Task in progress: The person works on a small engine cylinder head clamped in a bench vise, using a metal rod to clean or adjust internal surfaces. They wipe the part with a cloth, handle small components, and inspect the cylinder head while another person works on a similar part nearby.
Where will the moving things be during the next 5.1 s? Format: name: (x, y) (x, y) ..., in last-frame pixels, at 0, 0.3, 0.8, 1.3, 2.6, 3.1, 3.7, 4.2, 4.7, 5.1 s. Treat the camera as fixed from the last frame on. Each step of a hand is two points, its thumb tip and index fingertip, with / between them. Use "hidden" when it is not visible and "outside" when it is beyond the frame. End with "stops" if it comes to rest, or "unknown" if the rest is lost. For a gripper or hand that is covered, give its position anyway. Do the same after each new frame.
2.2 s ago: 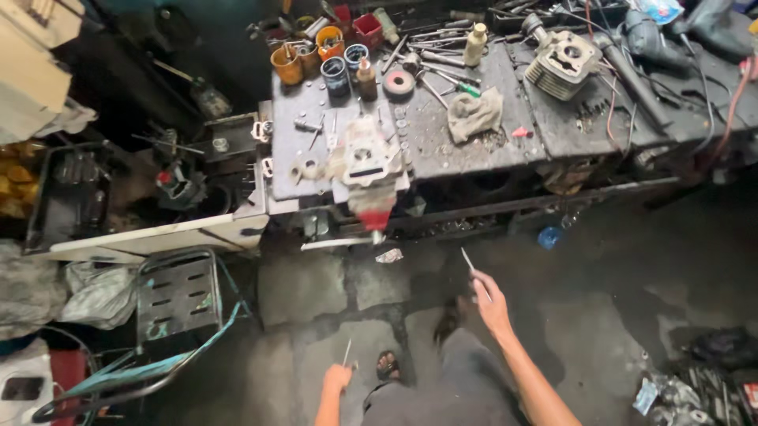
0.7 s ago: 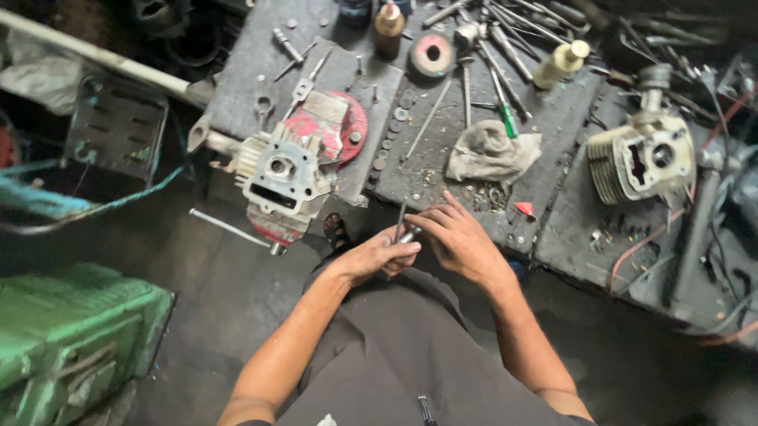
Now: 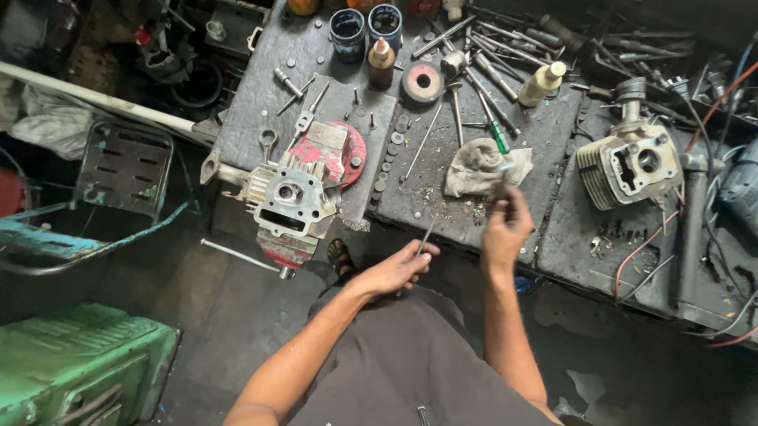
steel valve seat cutter shaft: (507, 195) (530, 199) (482, 218) (489, 208) (434, 240) (382, 209) (295, 190) (280, 172) (285, 167) (278, 160)
long steel handle rod: (423, 142) (423, 142) (423, 142) (423, 142) (412, 231) (421, 251) (267, 246) (245, 225) (250, 174) (254, 131)
thin steel rod: (424, 240) (424, 151) (421, 121) (401, 102) stops
left hand: (426, 259)/(432, 253) (408, 184)/(416, 161) (401, 147)/(399, 141) (409, 160)/(402, 157) (415, 261)/(427, 227) (380, 269)/(392, 226) (219, 220)/(200, 210) (245, 187)/(260, 172) (235, 180)/(252, 160) (219, 175)/(204, 166)
right hand: (499, 199)/(497, 185) (524, 211)/(522, 199) (482, 235)/(483, 222) (491, 223)/(491, 210) (444, 224)/(433, 217) (417, 239)/(387, 193) (310, 198)/(284, 184) (310, 167)/(278, 169) (301, 184)/(279, 178) (300, 119)/(299, 133)

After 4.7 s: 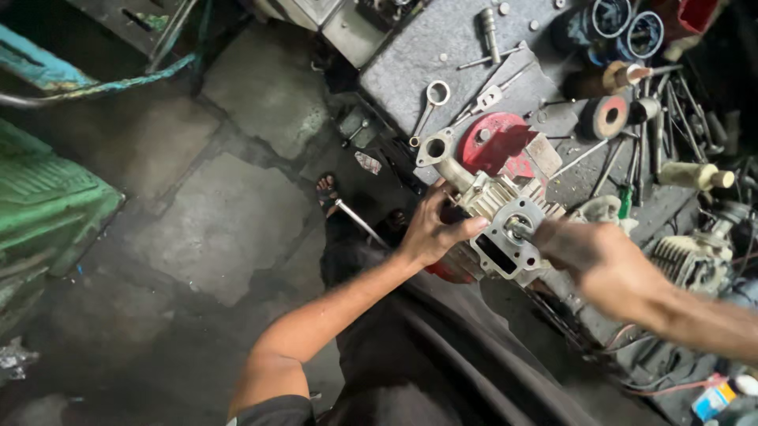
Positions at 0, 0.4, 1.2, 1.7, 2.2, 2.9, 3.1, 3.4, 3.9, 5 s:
steel valve seat cutter shaft: (529, 234) (560, 250) (497, 197) (530, 217) (532, 223) (557, 248) (531, 237) (520, 218) (561, 260) (518, 223)
long steel handle rod: (576, 288) (622, 250) (488, 271) (527, 247) (568, 221) (639, 217) (553, 276) (568, 223) (537, 328) (524, 313)
left hand: (480, 227)/(476, 184) (480, 222)/(448, 184) (482, 294)/(461, 266) (554, 183)/(562, 123) (551, 249)/(490, 250) (660, 212)/(635, 178) (643, 225)/(574, 194) (557, 259)/(519, 257) (562, 310)/(550, 233) (523, 338)/(481, 244)
right hand: (551, 276)/(512, 238) (678, 275)/(599, 233) (543, 243)/(503, 208) (533, 241)/(521, 221) (643, 227)/(673, 138) (549, 282)/(529, 247) (570, 239)/(525, 222) (592, 243)/(590, 180) (562, 304)/(565, 248) (567, 278)/(543, 210)

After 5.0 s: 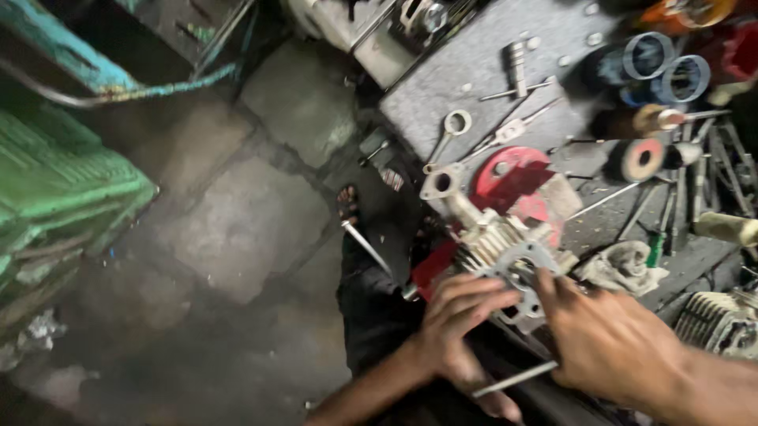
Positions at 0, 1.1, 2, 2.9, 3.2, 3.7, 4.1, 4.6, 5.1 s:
steel valve seat cutter shaft: (529, 279) (532, 294) (518, 281) (576, 329) (532, 277) (526, 318) (594, 341) (562, 304) (570, 341)
long steel handle rod: (519, 377) (515, 404) (519, 358) (612, 323) (523, 353) (595, 292) (617, 338) outside (585, 384)
left hand: (513, 406)/(486, 305) outside/(503, 360) (497, 382)/(473, 387) (626, 313)/(524, 294) (503, 373)/(478, 360) (636, 299)/(593, 253) (635, 335)/(532, 303) outside/(530, 373) (733, 382)/(681, 307)
right hand: (570, 346)/(557, 271) (579, 371)/(567, 308) (565, 343)/(534, 270) (692, 318)/(686, 270) (570, 333)/(544, 256) (528, 354)/(519, 315) (693, 343)/(708, 277) (597, 382)/(590, 317) (624, 360)/(588, 327)

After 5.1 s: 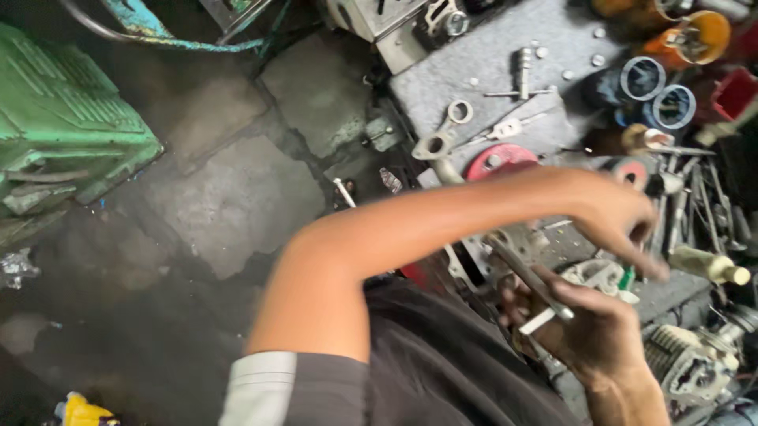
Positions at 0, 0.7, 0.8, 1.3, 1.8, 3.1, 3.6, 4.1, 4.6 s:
steel valve seat cutter shaft: (531, 278) (533, 271) (552, 280) (566, 279) (676, 383) (568, 307) (519, 265) (502, 249) (541, 276)
long steel handle rod: (542, 318) (513, 368) (533, 376) (612, 289) (708, 414) (598, 353) (498, 355) (477, 330) (553, 329)
left hand: (666, 299)/(630, 254) (510, 382)/(490, 305) (550, 361)/(587, 336) (676, 258)/(684, 225) (282, 220)/(270, 222) (373, 274)/(375, 268) (431, 313)/(438, 291) (498, 360)/(472, 294) (650, 276)/(638, 239)
right hand: (576, 288)/(548, 267) (572, 333)/(563, 283) (581, 360)/(564, 283) (625, 334)/(580, 267) (702, 379)/(654, 358) (565, 322)/(563, 291) (544, 306)/(534, 265) (530, 301)/(533, 263) (556, 285)/(519, 273)

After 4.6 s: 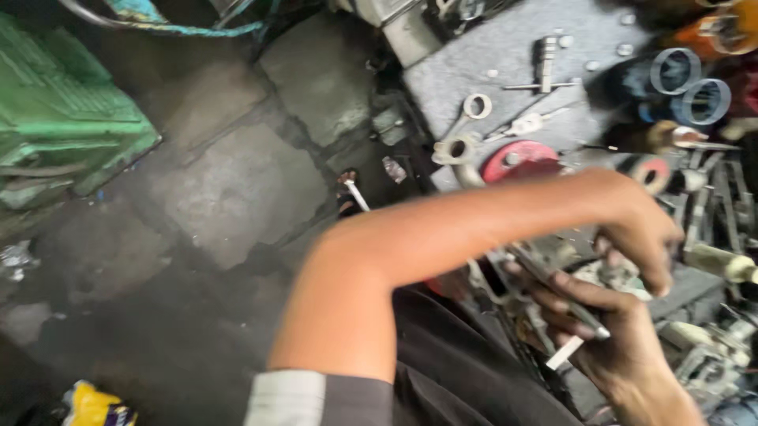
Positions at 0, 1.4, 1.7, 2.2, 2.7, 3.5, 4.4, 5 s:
steel valve seat cutter shaft: (559, 292) (543, 287) (537, 237) (556, 260) (576, 284) (566, 318) (550, 326) (607, 364)
long steel handle rod: (568, 349) (597, 302) (537, 310) (574, 296) (614, 281) (574, 369) (513, 405) hidden
left hand: (678, 300)/(664, 258) (668, 263)/(596, 235) (504, 344)/(477, 337) (606, 309)/(631, 254) (592, 310)/(521, 287) (674, 338)/(635, 308) outside/(578, 373) (625, 216)/(651, 201)
right hand: (575, 304)/(535, 288) (640, 304)/(626, 257) (585, 297)/(555, 229) (562, 334)/(566, 291) (684, 295)/(732, 235) (576, 334)/(551, 310) (564, 363)/(571, 342) (652, 381)/(624, 380)

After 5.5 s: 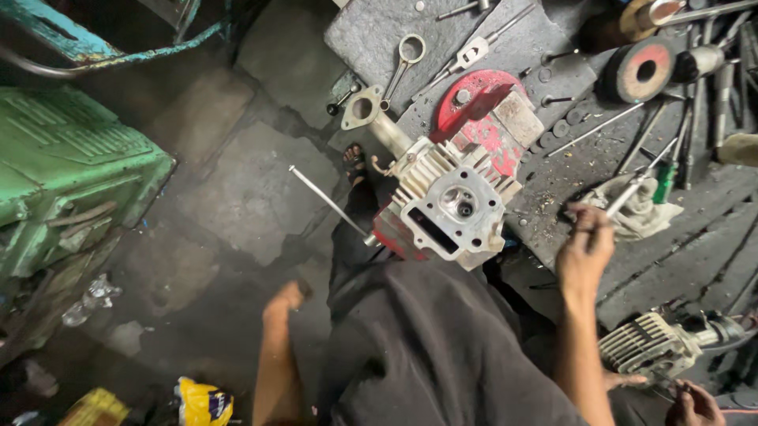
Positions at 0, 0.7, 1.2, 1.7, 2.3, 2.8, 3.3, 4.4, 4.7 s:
steel valve seat cutter shaft: (628, 193) (582, 149) stops
dirty grey cloth rag: (632, 209) (615, 221) (671, 297) (423, 206) (487, 263) (503, 262) (477, 199) (538, 381) (553, 324)
left hand: (311, 275)/(305, 271) (293, 241)/(291, 238) (313, 221)/(308, 216) (309, 197)/(308, 195) (282, 192)/(281, 195) (314, 210)/(314, 212) (194, 160)/(207, 161) (489, 380)/(486, 347) (465, 355)/(481, 321)
right hand: (593, 210)/(581, 206) (637, 241)/(653, 248) (712, 277)/outside (422, 265)/(409, 194) (511, 229)/(528, 180) (525, 244)/(500, 176) (436, 256)/(371, 185) (562, 350)/(557, 325) (534, 300)/(535, 265)

